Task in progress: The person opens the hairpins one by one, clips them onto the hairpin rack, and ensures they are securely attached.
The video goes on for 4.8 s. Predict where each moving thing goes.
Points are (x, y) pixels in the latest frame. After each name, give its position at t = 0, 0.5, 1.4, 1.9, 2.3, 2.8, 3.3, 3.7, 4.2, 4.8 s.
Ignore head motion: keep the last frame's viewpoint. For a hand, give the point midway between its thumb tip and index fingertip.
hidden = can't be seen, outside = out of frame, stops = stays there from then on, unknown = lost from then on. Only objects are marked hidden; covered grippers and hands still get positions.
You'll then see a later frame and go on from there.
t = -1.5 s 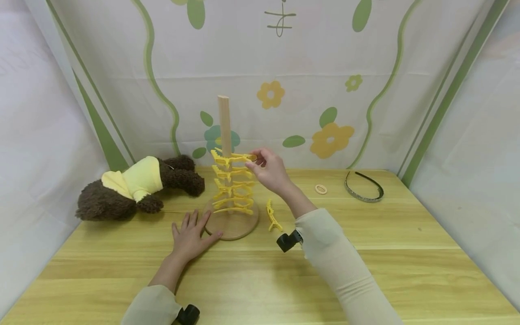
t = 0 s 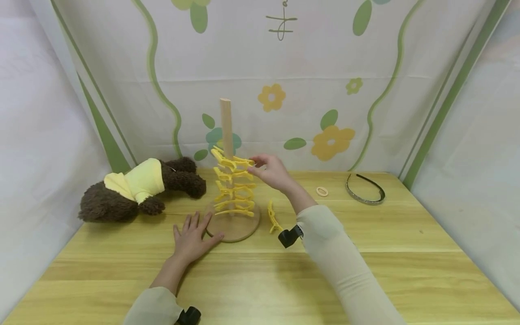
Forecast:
yellow plastic hair clip: (273, 218) (273, 218) (273, 218) (273, 218) (273, 218) (273, 218) (274, 218) (276, 216) (278, 212) (282, 211)
right hand: (246, 164) (247, 162) (246, 158) (260, 157) (282, 186) (281, 213) (275, 224) (278, 225) (286, 221) (293, 219)

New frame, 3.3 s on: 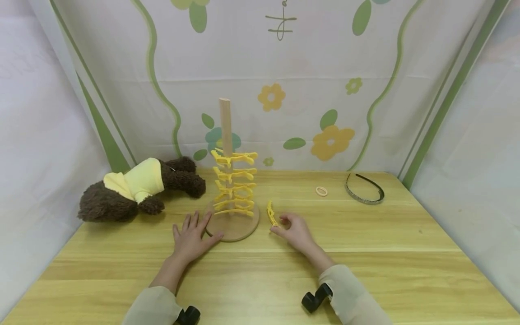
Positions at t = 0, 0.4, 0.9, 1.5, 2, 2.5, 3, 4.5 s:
yellow plastic hair clip: (273, 218) (275, 216) (277, 212) (282, 211) (296, 194) (301, 155) (266, 140) (233, 137)
right hand: (275, 224) (278, 225) (286, 221) (292, 218) (311, 197) (322, 159) (288, 140) (248, 136)

